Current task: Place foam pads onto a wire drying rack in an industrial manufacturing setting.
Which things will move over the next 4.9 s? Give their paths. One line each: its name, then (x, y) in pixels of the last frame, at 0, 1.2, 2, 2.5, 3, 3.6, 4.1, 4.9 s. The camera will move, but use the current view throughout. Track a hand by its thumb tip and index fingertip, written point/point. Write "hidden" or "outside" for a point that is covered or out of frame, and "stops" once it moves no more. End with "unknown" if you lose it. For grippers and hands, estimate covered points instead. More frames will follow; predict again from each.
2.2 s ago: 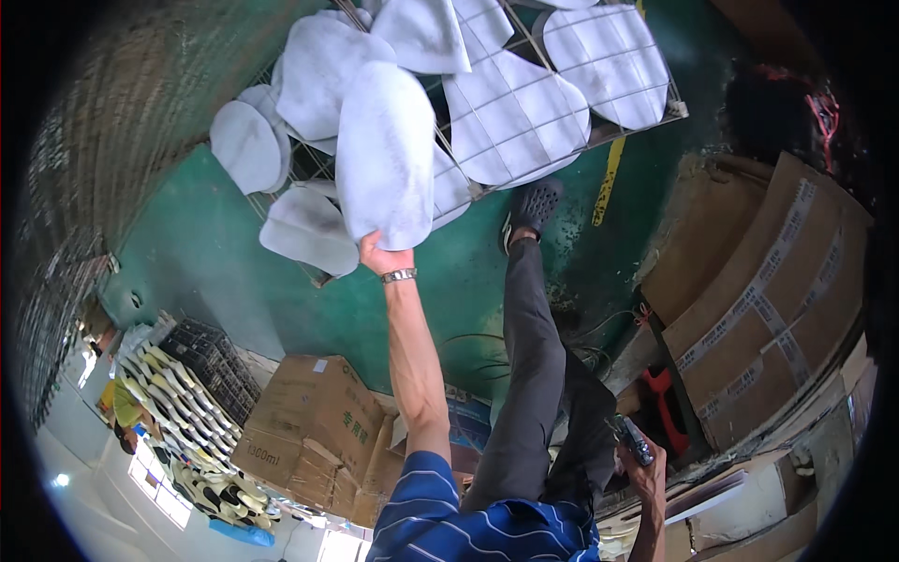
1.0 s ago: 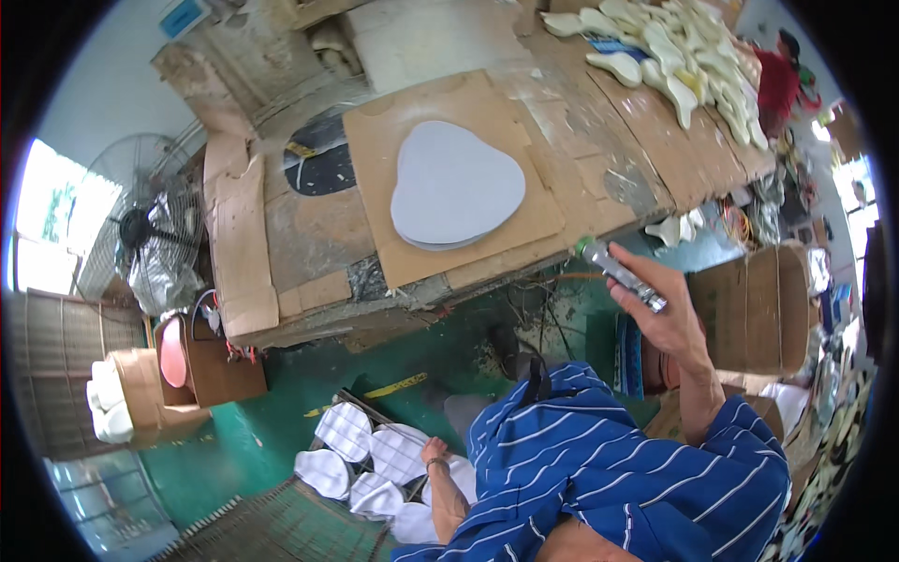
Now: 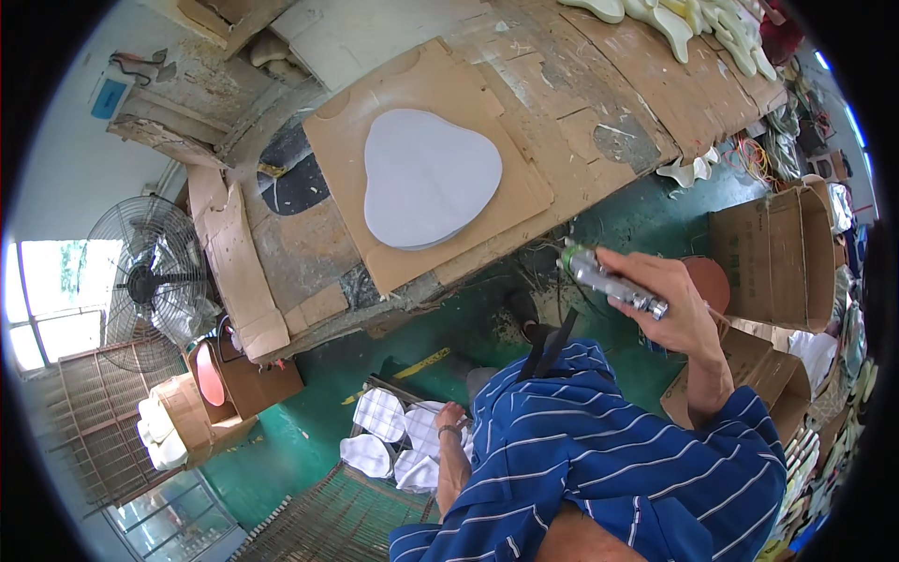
metal spray gun: (611, 280) (579, 209) (616, 276) (622, 274) (622, 279) (629, 260) (603, 278) (506, 349)
white foam pad: (428, 177) (428, 177) (428, 177) (428, 177) (428, 177) (428, 177) (390, 110) (384, 443)
left hand: (452, 401)/(455, 395) (448, 396)/(448, 393) (447, 368)/(445, 365) (395, 255)/(386, 251) (392, 243)/(379, 236) (397, 236)/(392, 236) (338, 136)/(331, 118) (390, 440)/(375, 435)
right hand: (619, 300)/(606, 251) (584, 228)/(569, 180) (624, 294)/(603, 245) (621, 298)/(616, 251) (622, 311)/(620, 253) (627, 283)/(625, 230) (600, 299)/(595, 254) (518, 359)/(494, 343)

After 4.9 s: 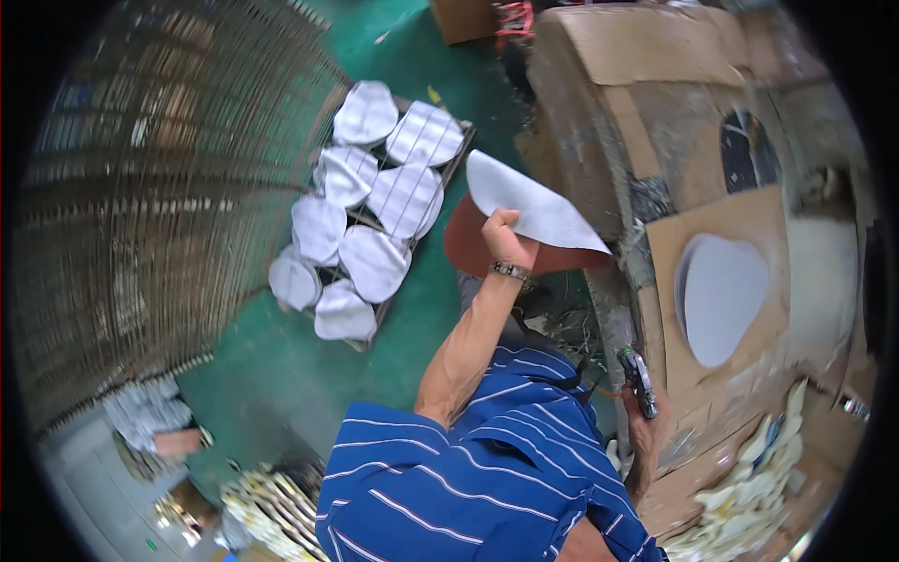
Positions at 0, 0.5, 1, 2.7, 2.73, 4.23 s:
metal spray gun: (638, 381) (558, 287) (533, 267) (709, 467) (711, 466) (737, 438)
white foam pad: (534, 214) (395, 152) (406, 195) (482, 218) stops
left hand: (517, 210)/(515, 185) (392, 179)/(389, 170) (411, 235)/(413, 231) (503, 234)/(501, 226) (505, 233)/(504, 225) (490, 245)/(486, 241)
right hand: (630, 392)/(639, 366) (552, 296)/(558, 280) (525, 273)/(536, 266) (695, 469)/(722, 462) (699, 468)/(725, 462) (723, 442)/(750, 433)

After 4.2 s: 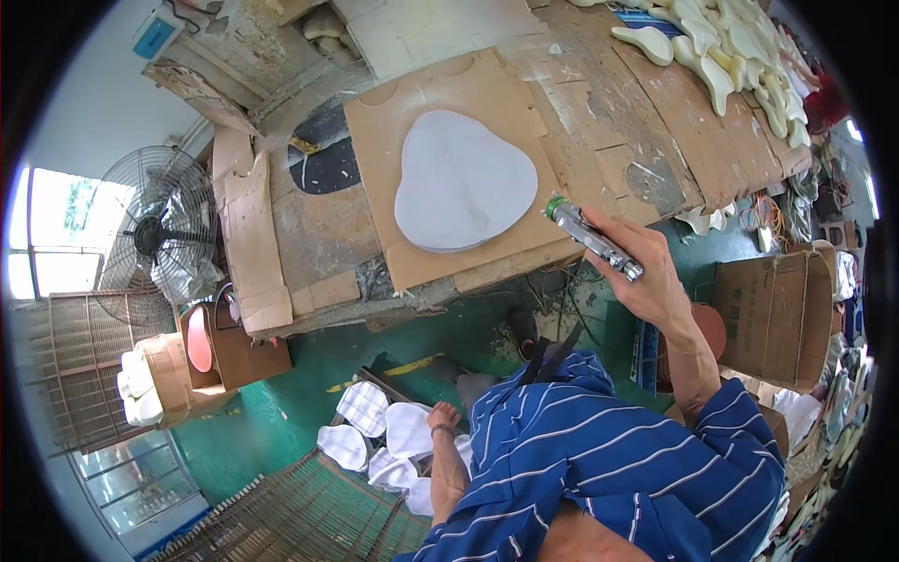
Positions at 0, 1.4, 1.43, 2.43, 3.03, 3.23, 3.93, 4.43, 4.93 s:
metal spray gun: (593, 237) (657, 325) (662, 323) (681, 331) (633, 325) (632, 319) (657, 315) (584, 334) (458, 375)
white foam pad: (462, 181) (462, 181) (462, 181) (462, 181) (466, 184) (465, 183) (468, 160) (324, 241) (354, 400)
left hand: (442, 401)/(442, 399) (429, 311)/(421, 303) (427, 302)/(419, 294) (423, 247)/(409, 237) (425, 246)/(413, 239) (424, 244)/(414, 236) (417, 182)/(413, 171) (306, 279)/(286, 241) (349, 416)/(340, 406)
right hand: (597, 262)/(585, 212) (659, 346)/(651, 299) (661, 341)/(656, 293) (672, 351)/(682, 306) (643, 355)/(633, 294) (644, 347)/(633, 287) (648, 334)/(661, 286) (585, 353)/(573, 318) (465, 384)/(447, 366)

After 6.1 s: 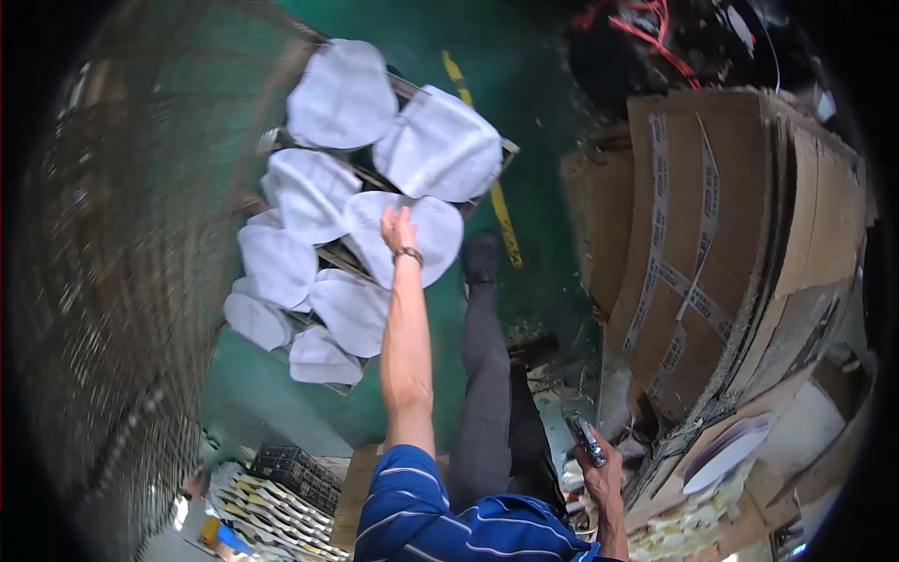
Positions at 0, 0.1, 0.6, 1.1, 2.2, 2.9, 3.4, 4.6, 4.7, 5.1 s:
metal spray gun: (586, 440) (589, 443) (602, 462) (609, 488) outside outside outside outside stops
wire rack panel: hidden hidden hidden (324, 538) outside stops
left hand: (403, 208)/(386, 207) (380, 214)/(365, 210) (186, 288)/(154, 293) (443, 364)/(436, 351) (587, 386)/(583, 368) (526, 394)/(524, 388) (557, 390)/(553, 373) (543, 387)/(541, 374) (540, 389)/(538, 378) (563, 388)/(558, 373)
right hand: (581, 450)/(589, 428) (585, 456)/(590, 432) (597, 475)/(600, 448) (606, 497)/(615, 476) outside outside outside outside stops

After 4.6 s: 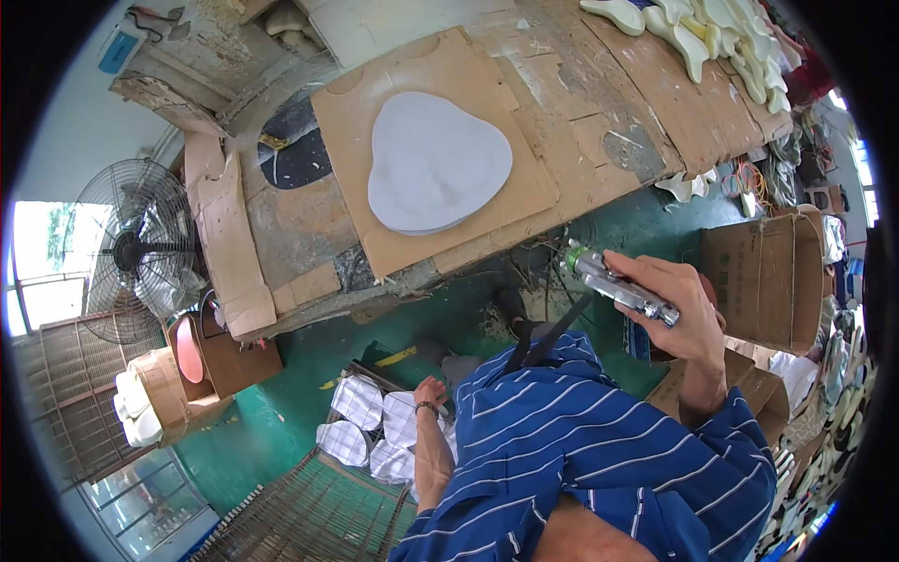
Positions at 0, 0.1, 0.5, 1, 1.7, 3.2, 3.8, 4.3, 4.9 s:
metal spray gun: (620, 284) (622, 279) (635, 274) (654, 289) (641, 296) (614, 258) (446, 336) (373, 395) (386, 396)
white foam pad: (437, 162) (437, 162) (437, 162) (437, 162) (437, 162) (386, 100) (302, 354) (324, 422) (342, 442)
left hand: (433, 378)/(432, 374) (435, 380)/(435, 376) (429, 366)/(429, 363) (412, 296)/(408, 287) (388, 226)/(377, 222) (339, 122)/(335, 115) (295, 398)/(284, 386) (318, 440)/(313, 432) (371, 461)/(375, 456)
right hand: (629, 306)/(611, 253) (633, 307)/(615, 253) (634, 294)/(630, 244) (654, 307)/(651, 252) (636, 326)/(633, 267) (608, 275)/(603, 244) (455, 350)/(455, 338) (376, 403)/(370, 388) (388, 404)/(385, 390)

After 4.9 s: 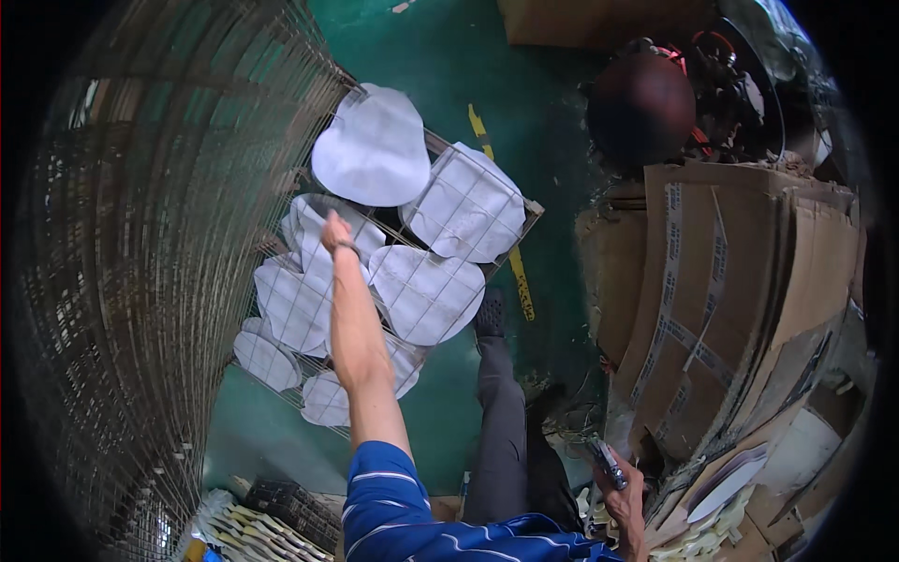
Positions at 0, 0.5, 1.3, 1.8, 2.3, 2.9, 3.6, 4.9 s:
metal spray gun: (605, 462) (652, 559) outside outside outside outside outside outside
left hand: (337, 212)/(349, 220) (517, 386)/(507, 365) (578, 444)/(577, 426) (605, 440)/(606, 425) (556, 432)/(554, 419) (576, 437)/(574, 420) (565, 437)/(561, 423) (713, 438)/(722, 429)
right hand: (600, 474)/(607, 450) outside/(662, 549) outside outside outside outside outside outside

